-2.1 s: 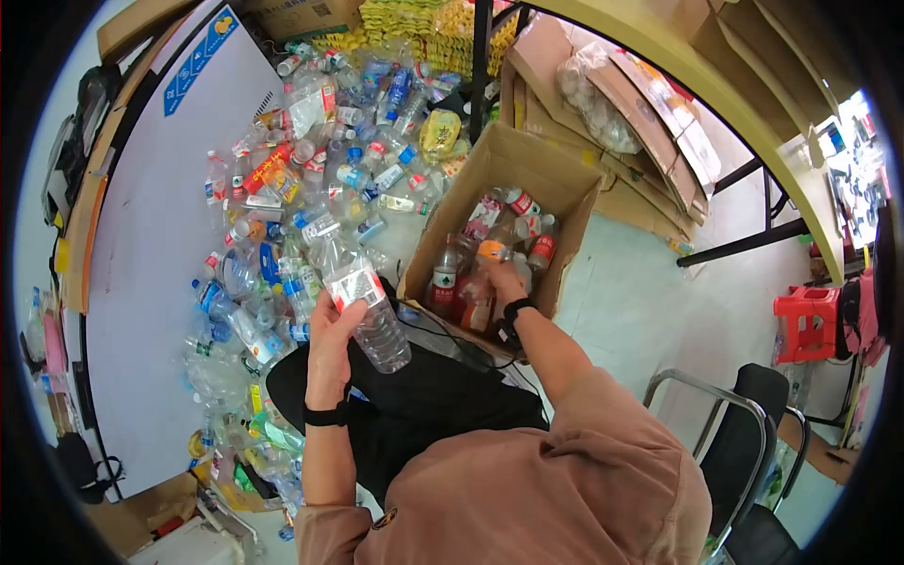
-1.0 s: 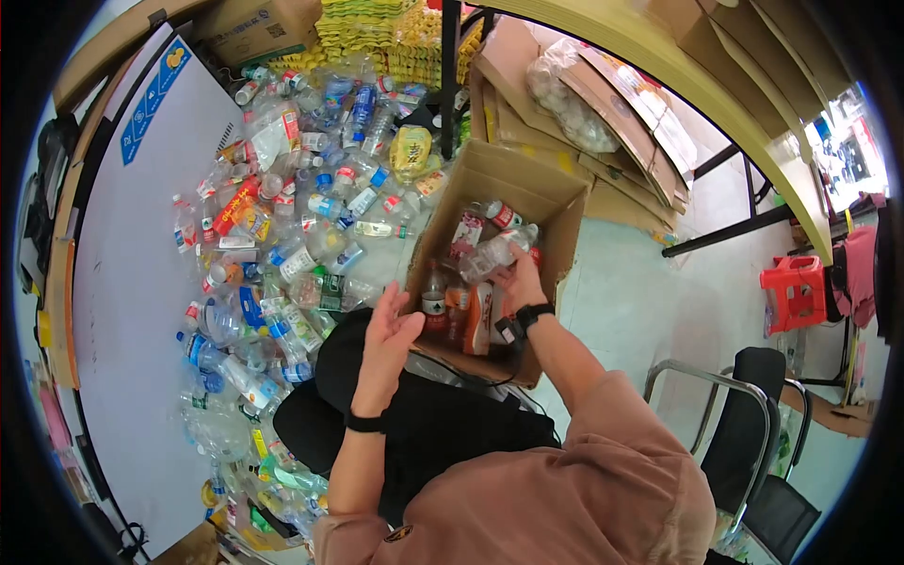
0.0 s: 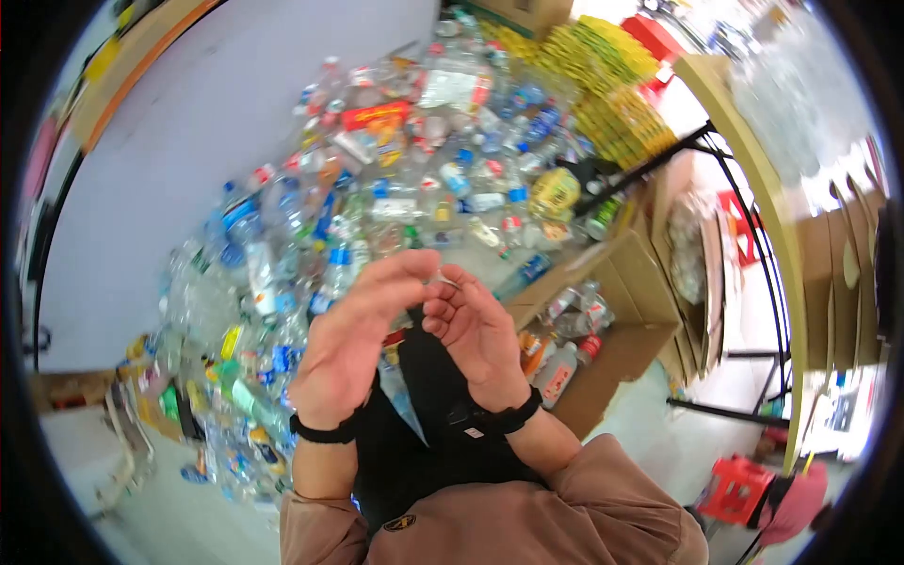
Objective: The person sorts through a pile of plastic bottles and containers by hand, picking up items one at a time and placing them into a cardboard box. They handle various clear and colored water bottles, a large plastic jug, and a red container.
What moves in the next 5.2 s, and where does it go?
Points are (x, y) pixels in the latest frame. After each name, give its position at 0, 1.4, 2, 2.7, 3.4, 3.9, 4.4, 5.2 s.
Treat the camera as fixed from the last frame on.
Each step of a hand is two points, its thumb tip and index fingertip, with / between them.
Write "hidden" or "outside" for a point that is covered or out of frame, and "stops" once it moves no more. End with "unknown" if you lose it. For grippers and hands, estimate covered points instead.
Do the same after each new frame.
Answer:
cola bottle with red label and yellow cap: (511, 226) (511, 226) (511, 226) (457, 192) (368, 185) (371, 179) (203, 308) (453, 338)
small clear bottle with red label: (489, 169) (489, 169) (489, 169) (489, 169) (491, 164) (503, 151) (621, 383) (613, 344)
left hand: (327, 378)/(414, 274) (171, 462)/(156, 456) (366, 218)/(365, 213) (397, 223)/(385, 194) (381, 204)/(368, 187) (386, 207)/(365, 184) (262, 337)/(229, 305) (467, 370)/(451, 334)
right hand: (472, 288)/(451, 271) (218, 219)/(213, 210) (521, 212)/(529, 212) (450, 196)/(457, 189) (479, 166)/(485, 174) (487, 176)/(484, 165) (628, 391)/(608, 381) (602, 337)/(600, 339)

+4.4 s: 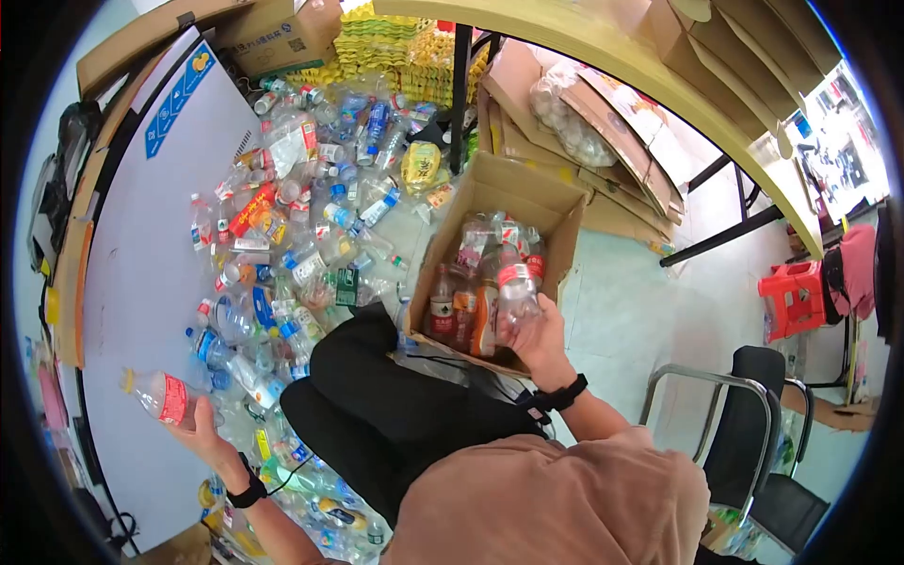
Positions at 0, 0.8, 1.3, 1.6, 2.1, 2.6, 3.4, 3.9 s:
cola bottle with red label and yellow cap: (167, 397) (319, 338) (457, 263) (475, 236) (483, 235) hidden hidden hidden
small clear bottle with red label: (516, 290) (541, 254) (536, 235) (536, 235) hidden hidden hidden hidden
red bottle with yellow lettering: (253, 209) (253, 209) (253, 209) (253, 209) (253, 209) (253, 209) (252, 212) (216, 289)
left hand: (201, 398)/(180, 389) (335, 356)/(320, 338) (457, 291)/(428, 250) (445, 290)/(419, 239) (275, 348)/(235, 325) (218, 307)/(180, 291) (234, 332)/(217, 312) (198, 292)/(207, 286)
right hand: (538, 291)/(510, 294) (530, 254)/(532, 256) (482, 264)/(475, 248) (491, 227)/(482, 225) (490, 230)/(484, 233) (197, 253)/(191, 250) (241, 231)/(230, 224) (228, 312)/(210, 317)

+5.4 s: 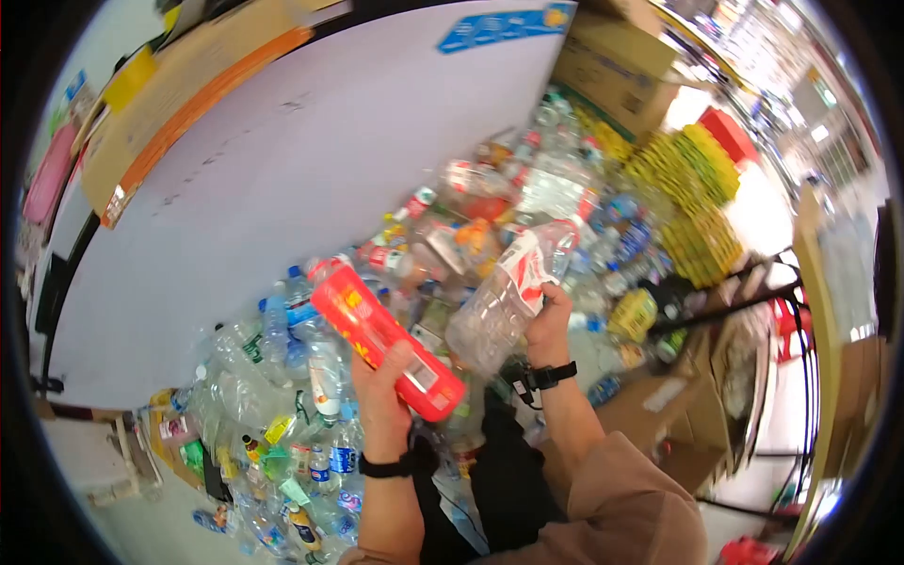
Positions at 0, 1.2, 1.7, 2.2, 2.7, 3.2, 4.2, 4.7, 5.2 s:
red bottle with yellow lettering: (384, 339) outside (668, 521) (643, 491) (622, 494) stops
large clear bottle with red and white label: (514, 290) (596, 456) (620, 472) stops
clear water bottle with red and white label: hidden hidden hidden hidden hidden hidden (469, 319) (395, 329) (464, 323)
red-capped water bottle with mountain label: (527, 242) (527, 242) (527, 242) (527, 242) (527, 242) (527, 242) (527, 242) (517, 246) (596, 330)
left hand: (397, 343)/(384, 326) outside/(530, 560) (667, 529)/(662, 509) (654, 528)/(655, 495) (561, 513)/(551, 482) (487, 367)/(471, 336) (499, 364)/(471, 331) (425, 343)/(401, 316) (482, 350)/(479, 323)
right hand: (544, 286)/(533, 265) (619, 454)/(614, 452) (668, 502)/(666, 478) (650, 476)/(655, 468) (635, 482)/(638, 475) (528, 361)/(522, 330) (498, 414)/(510, 348) (519, 252)/(530, 246) (621, 391)/(595, 356)

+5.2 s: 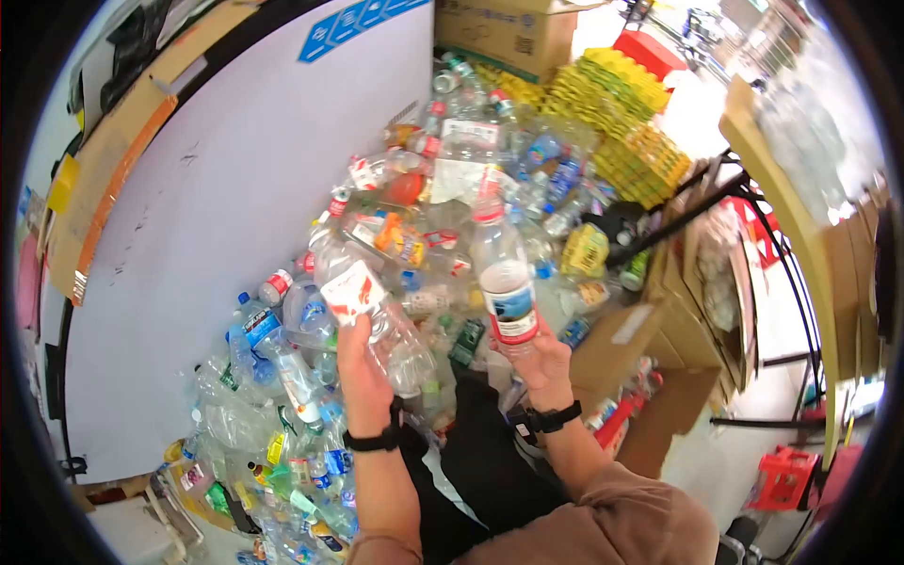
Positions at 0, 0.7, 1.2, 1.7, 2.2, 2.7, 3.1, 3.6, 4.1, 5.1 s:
clear water bottle with red and white label: (362, 301) (625, 405) (612, 403) (630, 411) (638, 364) (660, 353) (660, 354) (660, 354) hidden hidden
red-capped water bottle with mountain label: (504, 275) (701, 454) (639, 428) (652, 427) (639, 441) (639, 441) (639, 441) (639, 441) hidden hidden
left hand: (362, 320)/(367, 297) (651, 449)/(648, 413) (629, 425)/(617, 405) (638, 430)/(627, 412) (655, 411)/(654, 371) (357, 410)/(330, 367) (308, 466)/(278, 431) (294, 437)/(250, 406) (380, 356)/(354, 313) (384, 379)/(371, 334)
right hand: (541, 333)/(511, 302) (694, 482)/(683, 461) (623, 440)/(620, 437) (630, 447)/(638, 434) (641, 390)/(654, 375) (651, 379)/(662, 358) (583, 490)/(576, 466) (355, 399)/(332, 374) (466, 252)/(465, 246) (417, 260)/(423, 241)

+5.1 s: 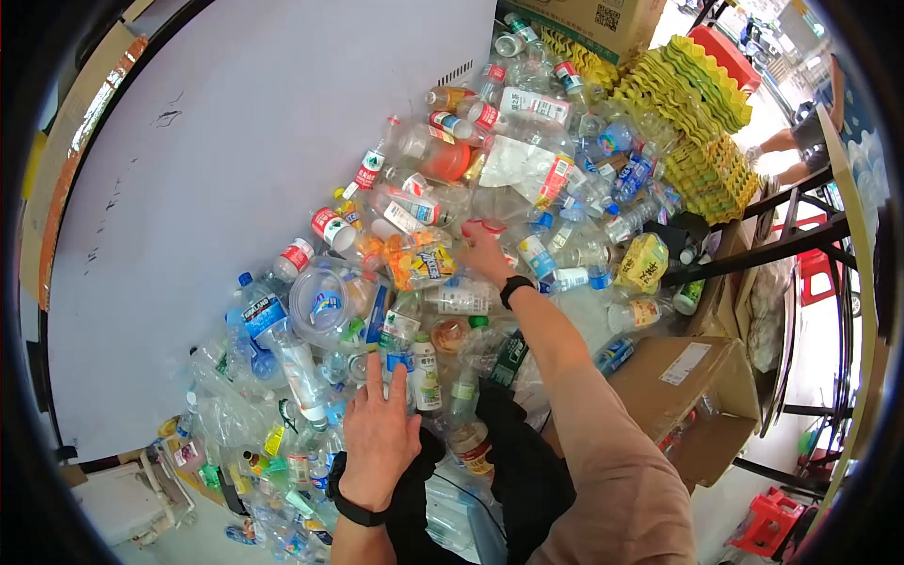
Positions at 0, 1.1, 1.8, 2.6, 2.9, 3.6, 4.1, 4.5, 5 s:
large clear jug with red and yellow label: (524, 169) (439, 264) (651, 397) (665, 407) (662, 401) (671, 421) (676, 417) (681, 452) (687, 430)
left hand: (409, 422)/(398, 368) (455, 373)/(450, 338) outside/(651, 489) (639, 522)/(633, 488) (669, 509)/(669, 475) (668, 491)/(670, 463) (724, 482)/(738, 446) (307, 545)/(277, 498) (346, 386)/(323, 347)
right hand: (458, 253)/(467, 230) (502, 439)/(483, 436) outside/(752, 519) (692, 456)/(700, 448) (683, 452)/(688, 449) (670, 462)/(680, 455) (680, 474)/(689, 460) (711, 486)/(731, 464) (446, 320)/(434, 280)

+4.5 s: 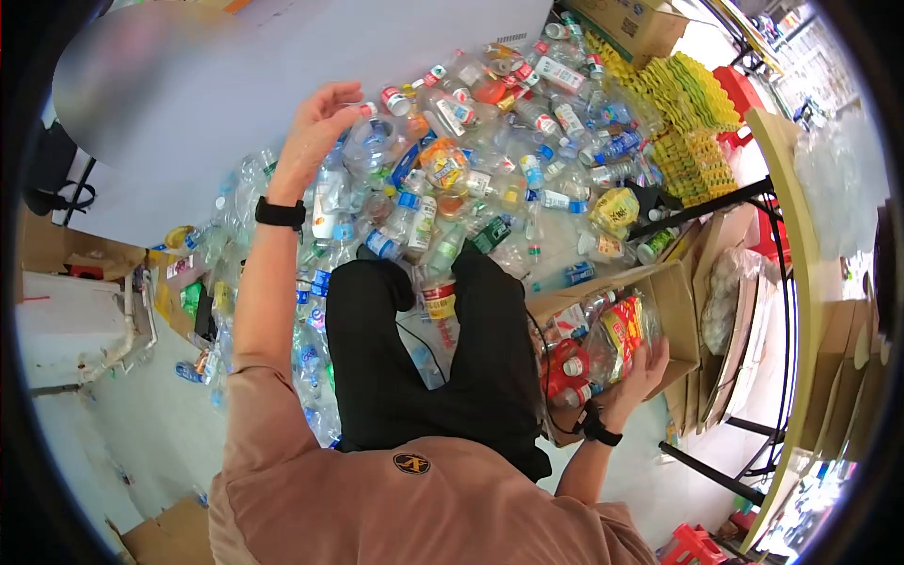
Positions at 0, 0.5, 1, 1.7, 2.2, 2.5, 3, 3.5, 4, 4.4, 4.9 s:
clear water bottle with red and white label: hidden hidden hidden (404, 146) (386, 142) (389, 140) (380, 143) (383, 149) (394, 151) (411, 138) (544, 195)
pinkish translucent bottle with white cap: (446, 114) (446, 114) (446, 114) (441, 112) (440, 120) (437, 126) (439, 132) (477, 114) (475, 133) (496, 111) (689, 400)
left hand: (366, 115)/(372, 89) (395, 129)/(391, 109) (408, 157)/(401, 126) (395, 144)/(391, 137) (379, 146)/(375, 138) (383, 143)/(375, 133) (373, 146)/(369, 137) (375, 147)/(384, 139) (388, 147)/(394, 142) (397, 143)/(402, 138) (530, 206)/(530, 175)
right hand: (639, 347)/(659, 338) (464, 108)/(463, 97) (474, 118)/(480, 102) (444, 118)/(454, 106) (442, 135)/(454, 115) (438, 142)/(451, 122) (442, 153)/(456, 126) (484, 165)/(484, 163) (491, 143)/(484, 121) (500, 140)/(507, 132) (675, 440)/(668, 395)

